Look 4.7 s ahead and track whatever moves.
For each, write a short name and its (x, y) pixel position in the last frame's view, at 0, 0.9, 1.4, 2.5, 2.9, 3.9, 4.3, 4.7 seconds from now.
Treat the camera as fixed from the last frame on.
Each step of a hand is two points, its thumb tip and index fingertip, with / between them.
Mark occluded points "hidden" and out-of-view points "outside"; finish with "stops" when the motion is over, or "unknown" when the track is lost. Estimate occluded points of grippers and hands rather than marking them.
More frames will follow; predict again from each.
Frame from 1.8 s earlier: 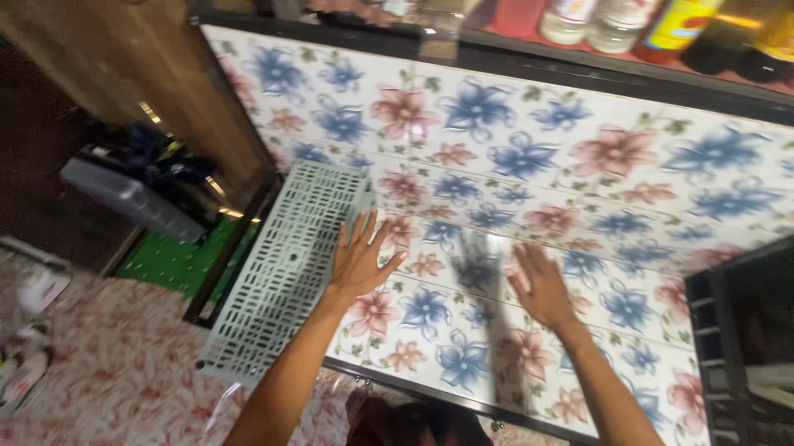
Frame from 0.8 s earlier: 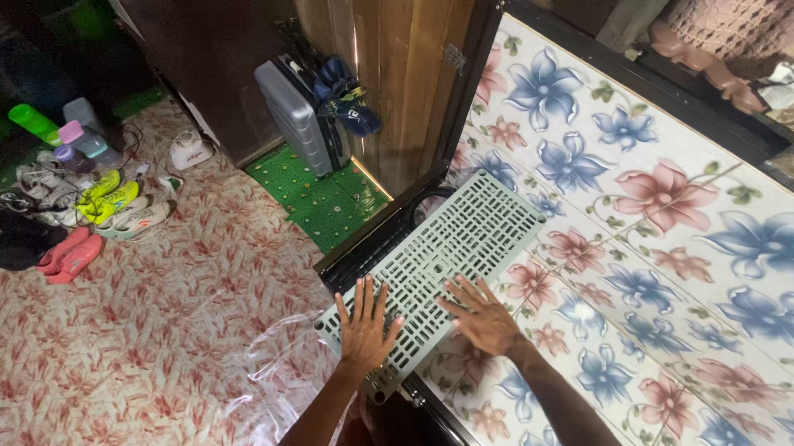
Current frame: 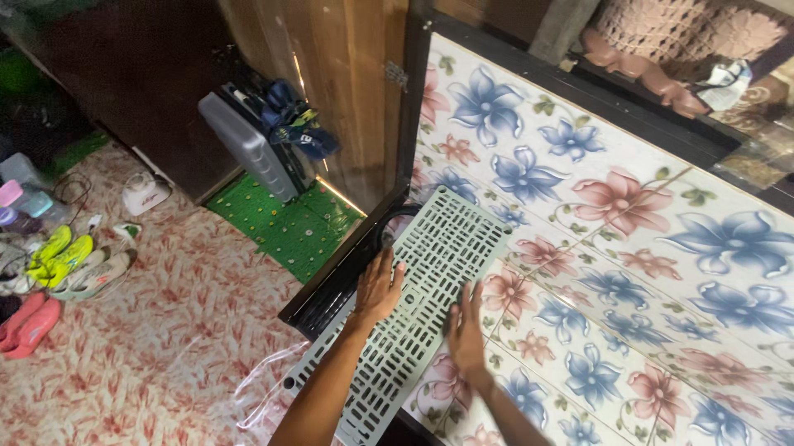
pale green slotted plastic shelf panel: (411, 301) (487, 352) (609, 424) (606, 418) (606, 407) stops
short black tube: hidden hidden hidden hidden hidden (351, 298) (353, 294) (418, 297)
left hand: (402, 266)/(388, 248) (561, 335)/(559, 306) (544, 400)/(545, 368) (520, 418)/(524, 379) (516, 425)/(526, 380) (342, 338)/(317, 320) (339, 328)/(319, 314) (384, 324)/(370, 304)
right hand: (455, 310)/(468, 284) (493, 408)/(488, 388) outside outside outside (392, 284)/(386, 253) (386, 276)/(389, 250) (462, 307)/(476, 290)

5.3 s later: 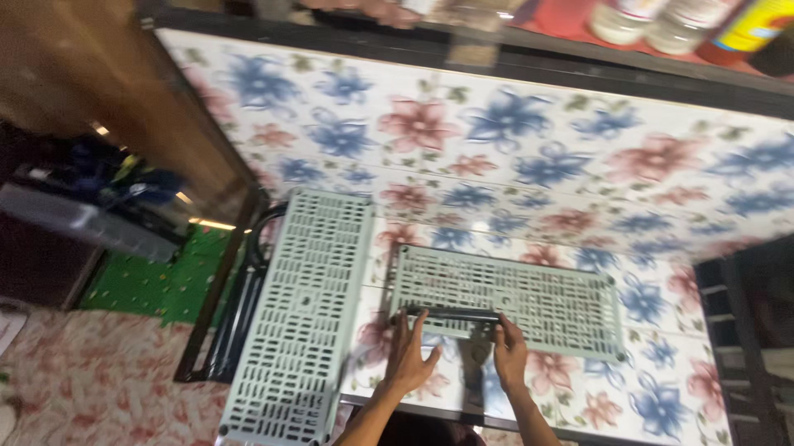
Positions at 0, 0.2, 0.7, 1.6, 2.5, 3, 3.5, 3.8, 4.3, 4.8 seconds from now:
short black tube: (454, 313) (479, 319) (603, 325) (654, 286) (665, 264) stops
left hand: (441, 349)/(423, 309) (467, 348)/(448, 311) (570, 334)/(568, 299) (608, 313)/(607, 276) (617, 331)/(614, 289) stops
right hand: (498, 325)/(501, 312) (519, 337)/(524, 326) (644, 352)/(651, 345) (705, 295)/(713, 275) (668, 257)/(679, 256) (662, 262)/(674, 260) (668, 267)/(671, 255) (659, 259)/(680, 258) (679, 265)/(680, 254) (662, 260)/(688, 265)

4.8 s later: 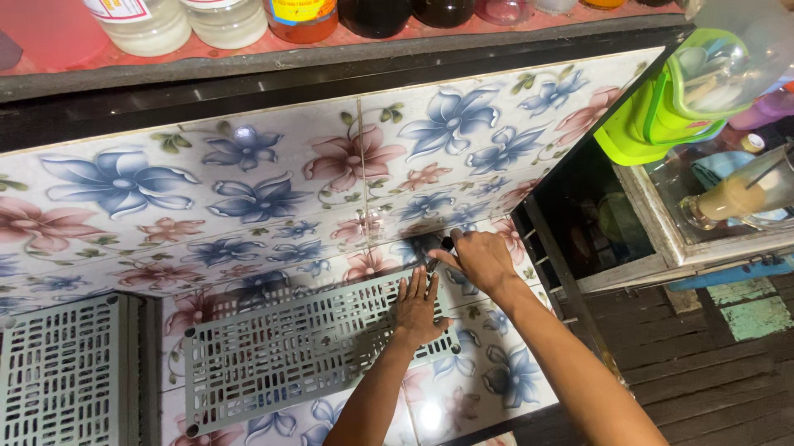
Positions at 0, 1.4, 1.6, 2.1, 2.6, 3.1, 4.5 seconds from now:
left hand: (451, 323)/(433, 274) (449, 325)/(432, 275) (450, 325)/(432, 275) (450, 324)/(430, 275) (438, 327)/(422, 281) (323, 356)/(303, 321) outside/(103, 445)
right hand: (433, 253)/(463, 245) (432, 249)/(453, 242) (435, 255)/(451, 231) (437, 254)/(449, 245) (435, 252)/(447, 245) (426, 271)/(420, 255) (137, 386)/(141, 347)

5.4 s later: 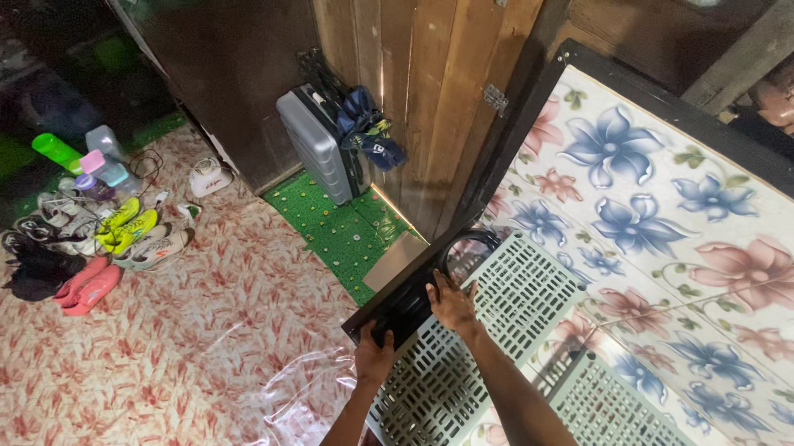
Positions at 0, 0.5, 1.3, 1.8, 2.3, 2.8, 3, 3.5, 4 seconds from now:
short black tube: (407, 310) (486, 310) (594, 430) (626, 389) (646, 378) (631, 339) (616, 334) (627, 336) (614, 339)
left hand: (391, 331)/(373, 319) (453, 331)/(439, 307) (566, 440)/(569, 404) (608, 402)/(602, 355) (612, 403)/(598, 341) (601, 391)/(580, 331) (588, 399)/(575, 343) (586, 402)/(580, 353) (585, 403)/(580, 350)
right hand: (429, 287)/(438, 271) (522, 321)/(540, 303) outside (648, 444)/(674, 437) (671, 417)/(706, 405) (655, 362)/(674, 334) (645, 356)/(652, 328) (638, 340)/(634, 320) (614, 325)/(639, 334)

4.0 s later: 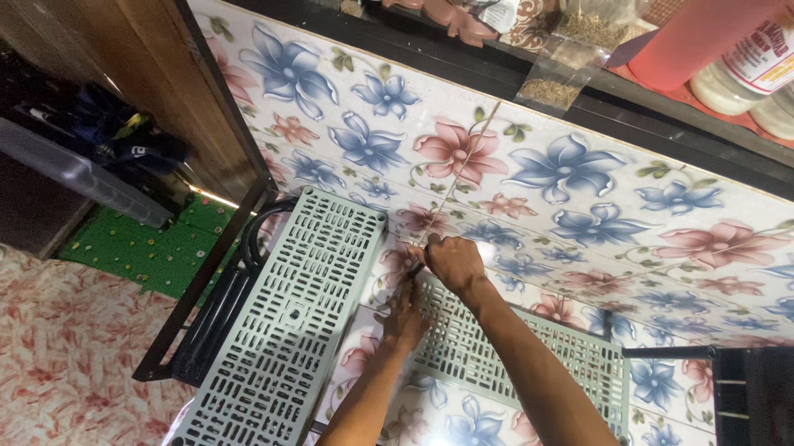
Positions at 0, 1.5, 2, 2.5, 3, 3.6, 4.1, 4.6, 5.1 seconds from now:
left hand: (434, 324)/(416, 280) (435, 323)/(417, 279) (434, 323)/(417, 277) (433, 325)/(417, 278) (436, 324)/(419, 278) (434, 326)/(417, 279) (438, 325)/(420, 279) (414, 351)/(403, 312) (221, 354)/(209, 342)
right hand: (414, 251)/(439, 248) (424, 250)/(436, 244) (433, 249)/(431, 236) (420, 245)/(438, 247) (426, 258)/(436, 246) (431, 256)/(435, 243) (418, 256)/(432, 249) (415, 255)/(421, 230) (287, 302)/(280, 275)

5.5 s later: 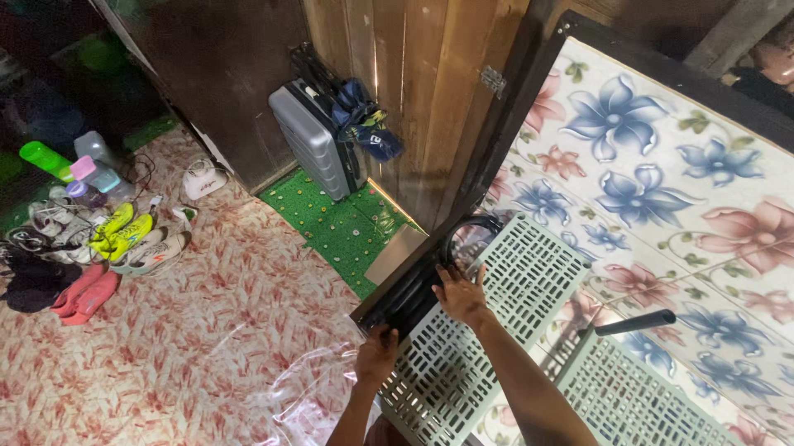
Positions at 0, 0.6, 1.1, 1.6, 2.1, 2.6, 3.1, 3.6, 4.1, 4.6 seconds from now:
short black tube: (416, 306) (434, 296) (583, 400) outside (624, 430) (592, 404) (579, 388) (563, 389) stops
left hand: (397, 331)/(386, 326) (405, 323)/(391, 306) (529, 399)/(530, 359) (560, 427)/(567, 387) (559, 411)/(549, 378) (555, 385)/(549, 382) (551, 391)/(546, 381) (558, 393)/(551, 384) (562, 394)/(554, 382) (549, 397)/(545, 381)
right hand: (436, 286)/(440, 265) (463, 284)/(477, 266) (631, 438)/(634, 424) outside outside (624, 441)/(628, 424) (592, 407)/(605, 400) (565, 389)/(585, 389) (574, 393)/(583, 396) (582, 401)/(584, 397)

